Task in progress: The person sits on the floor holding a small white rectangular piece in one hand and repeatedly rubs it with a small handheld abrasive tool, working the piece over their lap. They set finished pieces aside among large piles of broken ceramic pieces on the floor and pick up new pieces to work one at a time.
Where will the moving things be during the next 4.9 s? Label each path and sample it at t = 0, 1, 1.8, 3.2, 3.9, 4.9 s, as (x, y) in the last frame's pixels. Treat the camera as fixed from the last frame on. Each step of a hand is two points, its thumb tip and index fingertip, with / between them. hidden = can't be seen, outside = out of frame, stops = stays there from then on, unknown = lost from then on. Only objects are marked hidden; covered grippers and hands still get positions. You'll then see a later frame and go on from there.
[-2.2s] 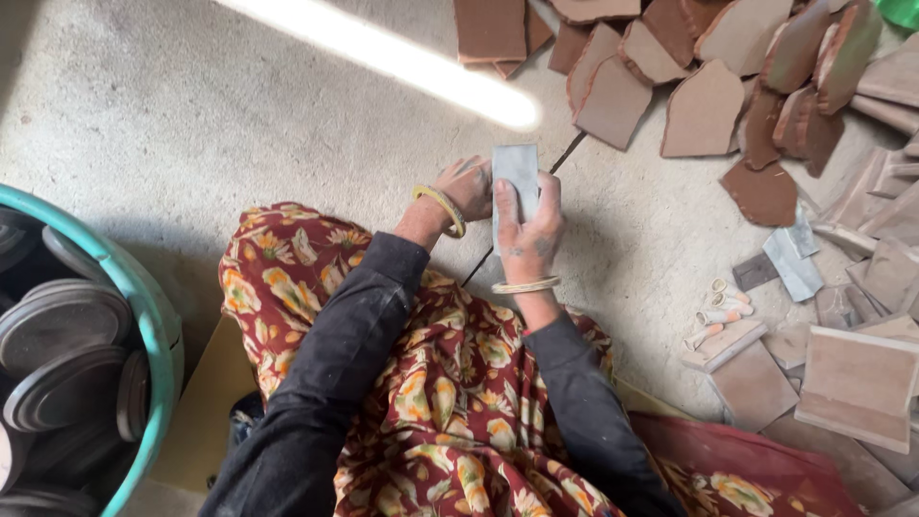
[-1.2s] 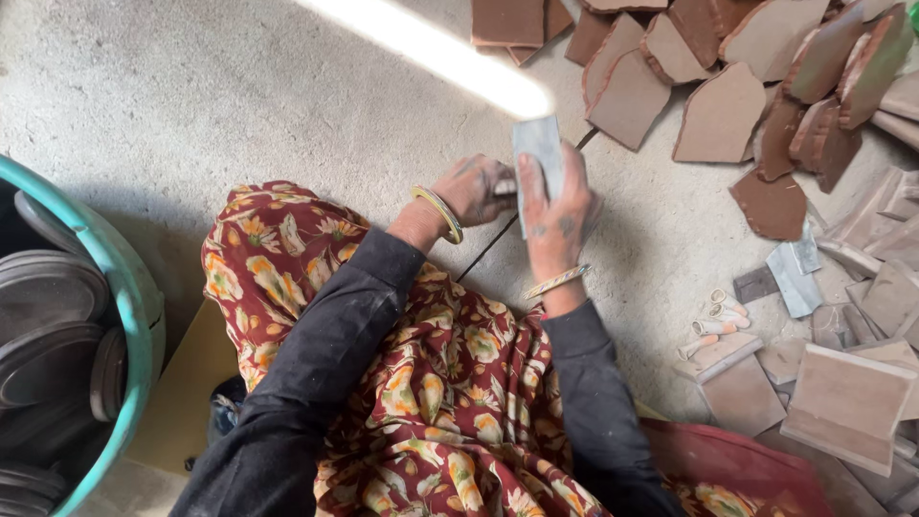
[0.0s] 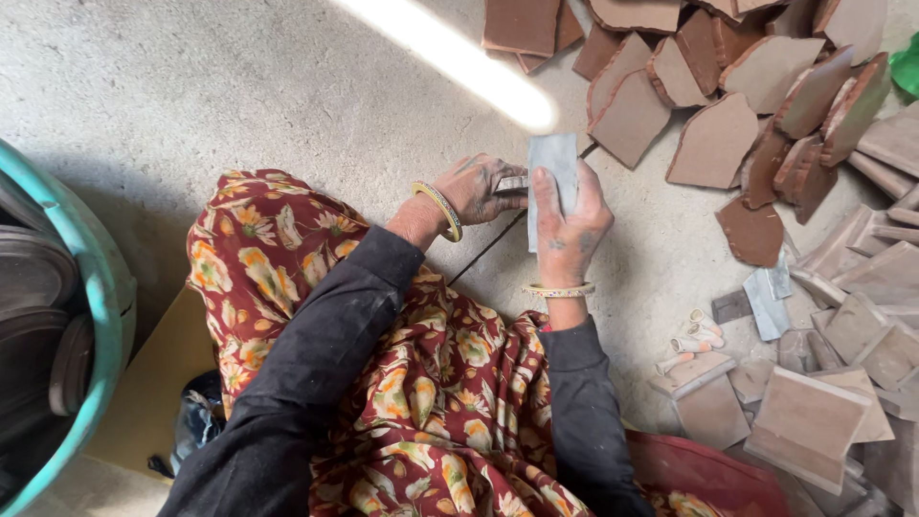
gray rectangular abrasive scraper: (553, 190) (542, 171) (538, 159) (532, 158) (537, 166) (546, 187)
small pale ceramic tile: (514, 187) (509, 206) (507, 196) (510, 199) (501, 207) (495, 201)
left hand: (528, 210)/(528, 183) (508, 239)/(506, 193) (494, 232)/(493, 191) (493, 233)/(495, 187) (481, 239)/(494, 186) (476, 230)/(494, 184)
right hand: (545, 167)/(565, 156) (528, 151)/(549, 168) (517, 139)/(547, 158) (525, 132)/(545, 154) (530, 145)/(555, 171) (546, 164)/(556, 183)

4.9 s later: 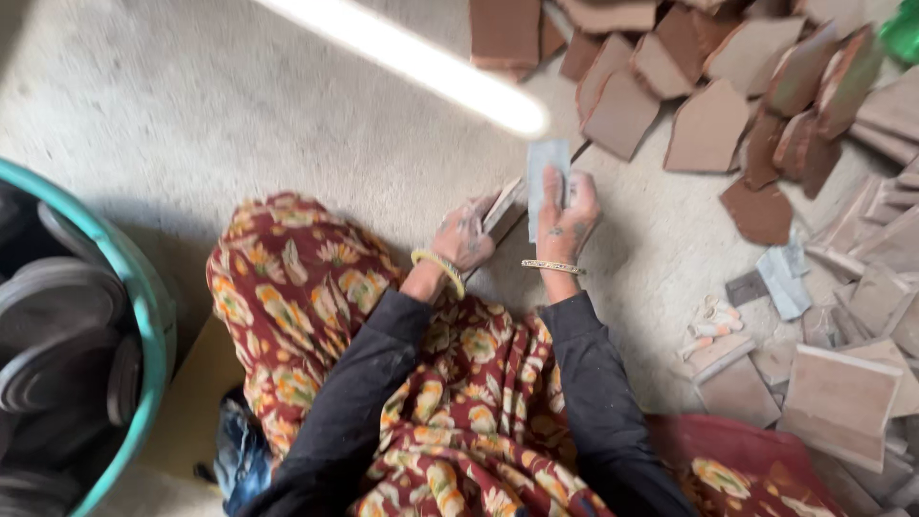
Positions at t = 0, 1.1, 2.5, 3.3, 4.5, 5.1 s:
gray rectangular abrasive scraper: (547, 188) (533, 165) (597, 196) (552, 204) (532, 178) (549, 170)
left hand: (483, 236)/(497, 191) (489, 241)/(500, 192) (501, 216)/(509, 191) (511, 214)/(517, 192) (515, 211)/(507, 193) (529, 219)/(516, 199)
right hand: (544, 166)/(556, 184) (529, 147)/(546, 157) (604, 182)/(600, 185) (546, 185)/(561, 187) (541, 168)/(542, 173) (549, 157)/(556, 169)

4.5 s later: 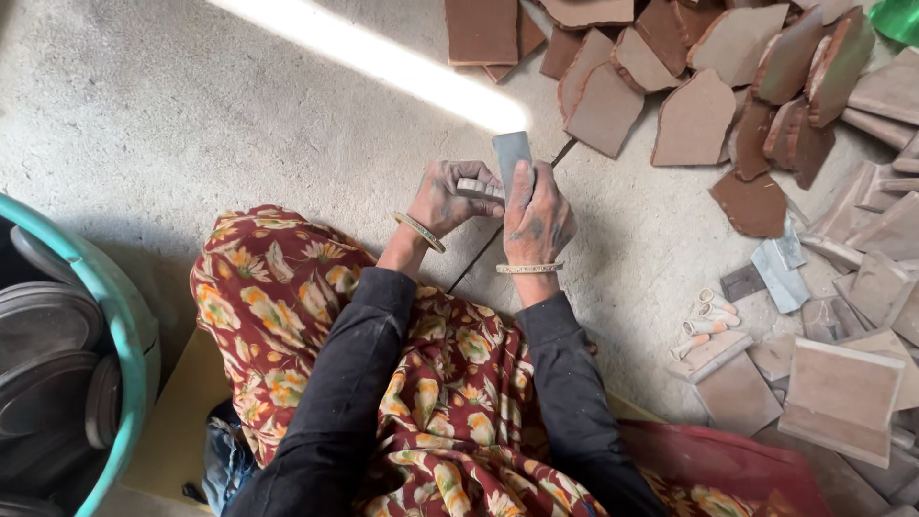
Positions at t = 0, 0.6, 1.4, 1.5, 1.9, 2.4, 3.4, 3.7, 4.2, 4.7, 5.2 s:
gray rectangular abrasive scraper: (518, 178) (535, 170) (566, 194) (548, 188) (551, 186) (551, 186) (551, 198) (560, 201) (574, 184) stops
small pale ceramic tile: (484, 192) (502, 201) (502, 200) (499, 198) (507, 205) (506, 199) (516, 191) (518, 201) (531, 207) (532, 205) (533, 196)
left hand: (503, 213)/(494, 195) (518, 220)/(503, 201) (516, 214)/(498, 199) (517, 212)/(501, 200) (524, 220)/(511, 204) (524, 215)/(510, 198) (531, 212)/(517, 187) (529, 222)/(515, 196) (537, 219)/(528, 192) (539, 215)/(538, 184) (541, 211)/(537, 185)
right hand: (526, 168)/(529, 173) (534, 156)/(543, 168) (571, 169)/(573, 184) (543, 181)/(557, 190) (544, 165)/(559, 175) (549, 166)/(561, 175) (556, 177)/(567, 185) (564, 180)/(570, 196) (561, 167)/(563, 171) (561, 175)/(571, 185) (563, 166)/(575, 169)

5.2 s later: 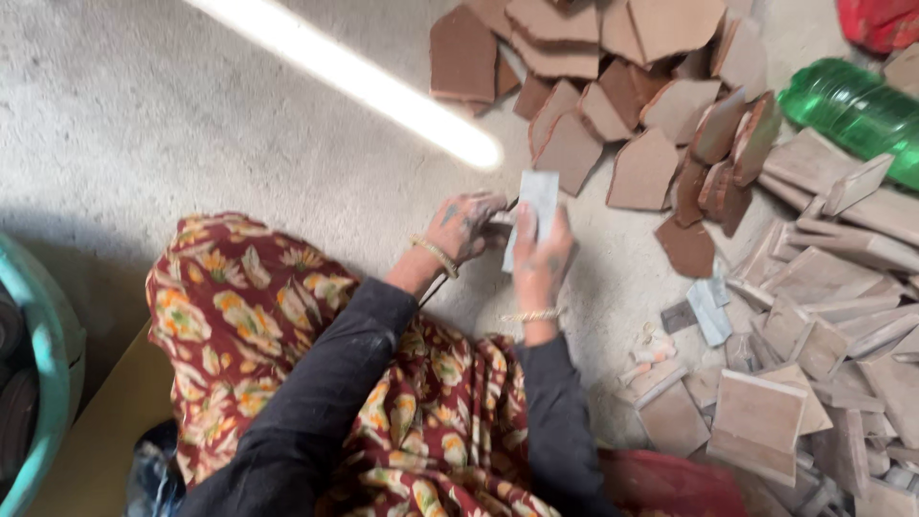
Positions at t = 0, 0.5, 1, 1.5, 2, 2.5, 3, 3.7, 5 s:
gray rectangular abrasive scraper: (533, 220) (531, 222) (536, 228) (530, 212) (533, 223) (526, 212) (542, 213) (567, 217) (550, 220)
small pale ceramic tile: (497, 225) (484, 212) (495, 220) (493, 225) (490, 218) (489, 217) (511, 229) stops
left hand: (503, 241)/(501, 215) (481, 219)/(479, 198) (494, 236)/(494, 219) (497, 239)/(501, 216) (495, 234)/(495, 210) (498, 235)/(497, 213) (507, 239)/(506, 225) (503, 244)/(510, 229) (504, 247)/(503, 230)
right hand: (528, 200)/(538, 204) (528, 207)/(527, 209) (531, 210)/(535, 221) (517, 197)/(521, 206) (531, 210)/(530, 216) (521, 193)/(529, 207) (536, 196)/(549, 197) (556, 197)/(560, 206) (544, 207)/(556, 215)

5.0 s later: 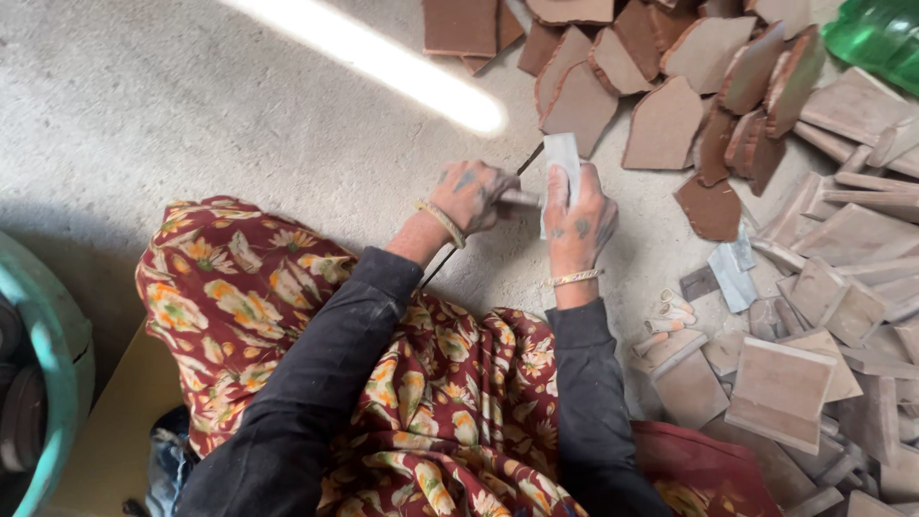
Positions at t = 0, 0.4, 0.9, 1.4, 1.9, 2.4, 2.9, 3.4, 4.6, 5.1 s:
gray rectangular abrasive scraper: (560, 184) (560, 181) (595, 203) (557, 185) (544, 192) (558, 200) (530, 184) (518, 169) (555, 150) (535, 152)
small pale ceramic tile: (517, 200) (515, 198) (514, 188) (517, 205) (508, 192) (513, 193) (481, 208) (469, 181) (497, 189) (495, 188)
left hand: (513, 215)/(512, 196) (509, 214)/(513, 189) (512, 207)/(505, 180) (514, 218)/(511, 197) (515, 210)/(509, 188) (512, 208)/(508, 185) (490, 220)/(490, 201) (481, 198)/(476, 173) (488, 202)/(488, 183) (494, 200)/(496, 179)
right hand: (553, 170)/(567, 179) (552, 167)/(567, 174) (593, 186)/(592, 201) (549, 172)/(564, 177) (542, 175)/(559, 181) (552, 181)/(563, 191) (524, 179)/(535, 180) (518, 161)/(520, 173) (539, 140)/(552, 152) (536, 141)/(543, 157)

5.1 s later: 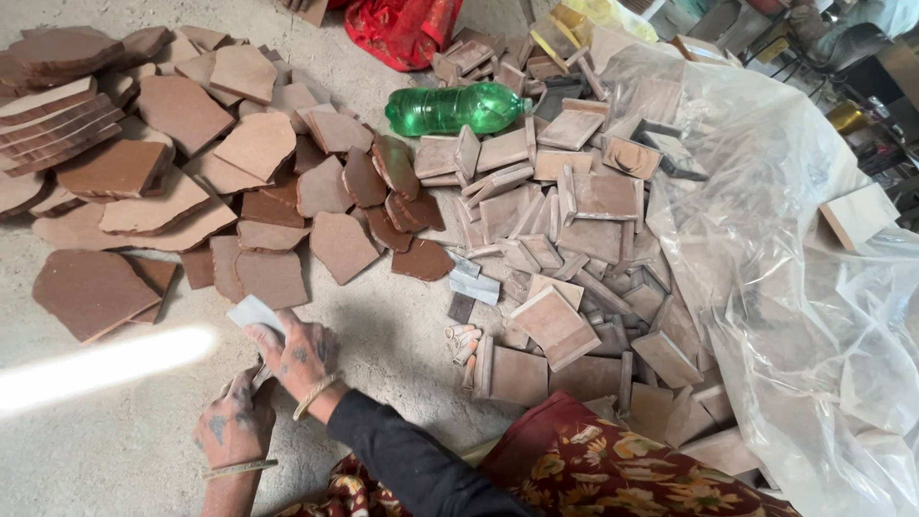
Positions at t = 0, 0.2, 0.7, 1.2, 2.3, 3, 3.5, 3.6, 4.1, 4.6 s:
gray rectangular abrasive scraper: (266, 327) (288, 312) (264, 335) (260, 335) (293, 326) (283, 333) (313, 318) (313, 316) (311, 317) (287, 347)
small pale ceramic tile: (263, 376) (274, 369) (262, 379) (261, 380) (286, 380) (279, 387) (298, 359) (297, 360) (301, 366) (290, 377)
left hand: (269, 386)/(257, 369) (270, 385)/(263, 368) (271, 382)/(259, 369) (266, 381)/(260, 366) (283, 398)/(272, 368) (290, 411)/(275, 365) (298, 394)/(280, 356) (300, 398)/(282, 357) (308, 405)/(283, 362) (311, 395)/(288, 369)
right hand: (256, 321)/(278, 324) (263, 317)/(287, 316) (252, 329)/(274, 329) (252, 337)/(275, 337) (273, 322)/(293, 325) (265, 323)/(285, 321) (291, 310)/(316, 299) (291, 309)/(310, 310) (290, 316)/(317, 304) (271, 345)/(301, 339)

